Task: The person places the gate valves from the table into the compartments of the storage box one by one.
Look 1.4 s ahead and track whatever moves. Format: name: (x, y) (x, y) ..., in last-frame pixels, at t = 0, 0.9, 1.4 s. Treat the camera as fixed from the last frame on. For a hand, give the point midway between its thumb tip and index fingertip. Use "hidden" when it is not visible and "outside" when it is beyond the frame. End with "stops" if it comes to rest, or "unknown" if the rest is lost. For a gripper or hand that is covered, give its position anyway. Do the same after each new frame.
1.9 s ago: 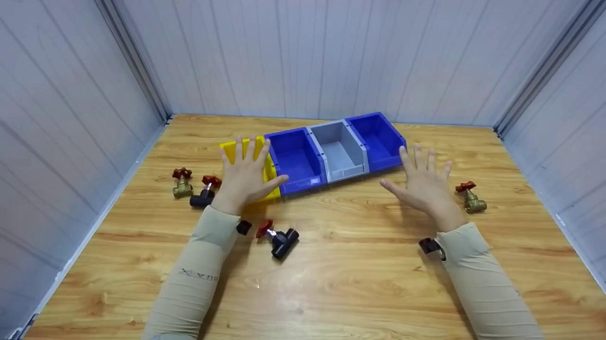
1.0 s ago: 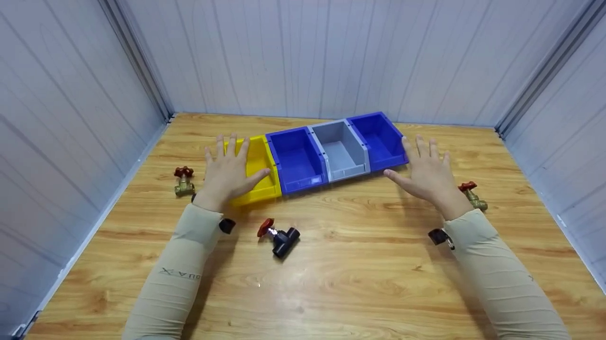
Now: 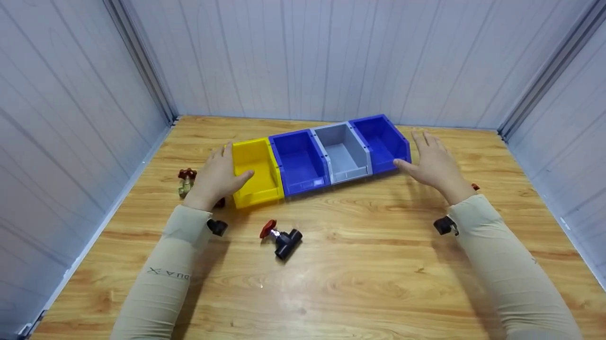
left hand: (237, 155) (240, 161) (241, 167)

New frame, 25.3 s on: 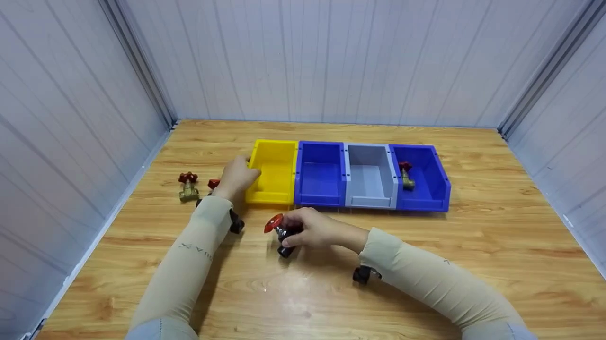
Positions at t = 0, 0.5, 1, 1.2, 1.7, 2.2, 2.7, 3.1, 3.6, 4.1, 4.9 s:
black gate valve with red handwheel: (284, 234) (292, 221) (302, 207) (307, 200) (316, 188) (329, 174) (341, 166) (349, 162) (358, 160) (361, 158) (361, 155)
right hand: (279, 238) (288, 223) (299, 210) (304, 204) (310, 190) (324, 176) (333, 167) (341, 162) (353, 158) (357, 155) (356, 154)

